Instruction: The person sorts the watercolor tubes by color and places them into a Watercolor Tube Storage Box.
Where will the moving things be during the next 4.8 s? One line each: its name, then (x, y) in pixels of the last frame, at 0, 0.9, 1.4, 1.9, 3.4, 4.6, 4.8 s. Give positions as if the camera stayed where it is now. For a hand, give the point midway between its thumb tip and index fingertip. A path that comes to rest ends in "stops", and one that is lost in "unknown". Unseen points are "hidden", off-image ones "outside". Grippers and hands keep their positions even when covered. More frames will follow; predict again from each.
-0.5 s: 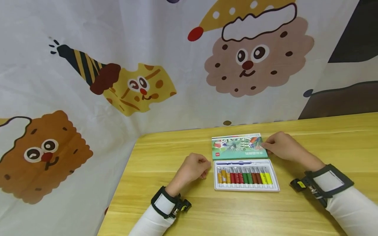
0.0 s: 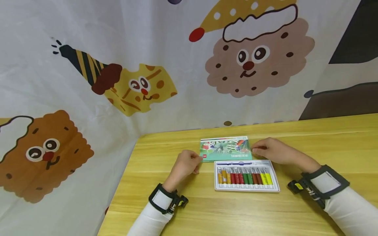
green illustrated watercolor box sleeve: (226, 149) (225, 149) (218, 146) (218, 146) (193, 156) (185, 159) (184, 159)
left hand: (203, 162) (205, 160) (199, 160) (206, 145) (193, 155) (184, 149) (177, 147)
right hand: (254, 151) (264, 165) (264, 176) (264, 178) (267, 168) (274, 170) (274, 171)

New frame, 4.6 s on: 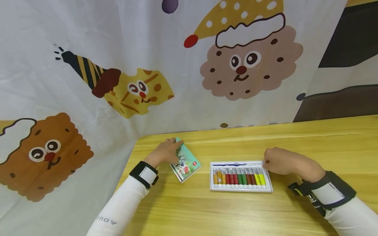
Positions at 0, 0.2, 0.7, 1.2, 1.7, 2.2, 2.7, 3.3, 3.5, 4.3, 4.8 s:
green illustrated watercolor box sleeve: (182, 160) (181, 160) (183, 159) (188, 155) (190, 155) (195, 156) (201, 157) (202, 157) (203, 156) (207, 156) (210, 156)
white tray of watercolor tubes: (240, 176) (240, 176) (240, 176) (242, 176) (254, 165) (256, 160) (254, 157) stops
left hand: (181, 150) (175, 148) (168, 151) (169, 157) (172, 156) (176, 157) (183, 158) (184, 158) (185, 159) (188, 160) (191, 160)
right hand: (267, 170) (267, 172) (268, 174) (270, 173) (279, 162) (283, 160) (280, 157) stops

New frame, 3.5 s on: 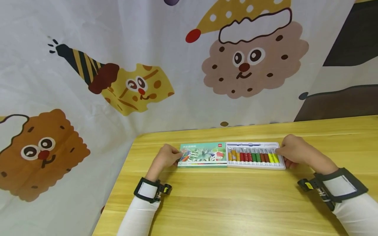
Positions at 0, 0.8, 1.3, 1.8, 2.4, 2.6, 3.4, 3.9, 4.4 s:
green illustrated watercolor box sleeve: (203, 155) (207, 155) (211, 156) (214, 156) (220, 157) (222, 157) (229, 159) (234, 161) (237, 162)
white tray of watercolor tubes: (255, 155) (255, 155) (254, 155) (253, 155) (253, 156) (252, 156) (247, 159) (242, 161) hidden
left hand: (184, 158) (187, 159) (191, 159) (194, 160) (198, 161) (200, 160) (204, 163) (210, 165) (212, 166)
right hand: (281, 156) (280, 155) (279, 155) (278, 155) (278, 154) (279, 154) (275, 157) (271, 159) (268, 160)

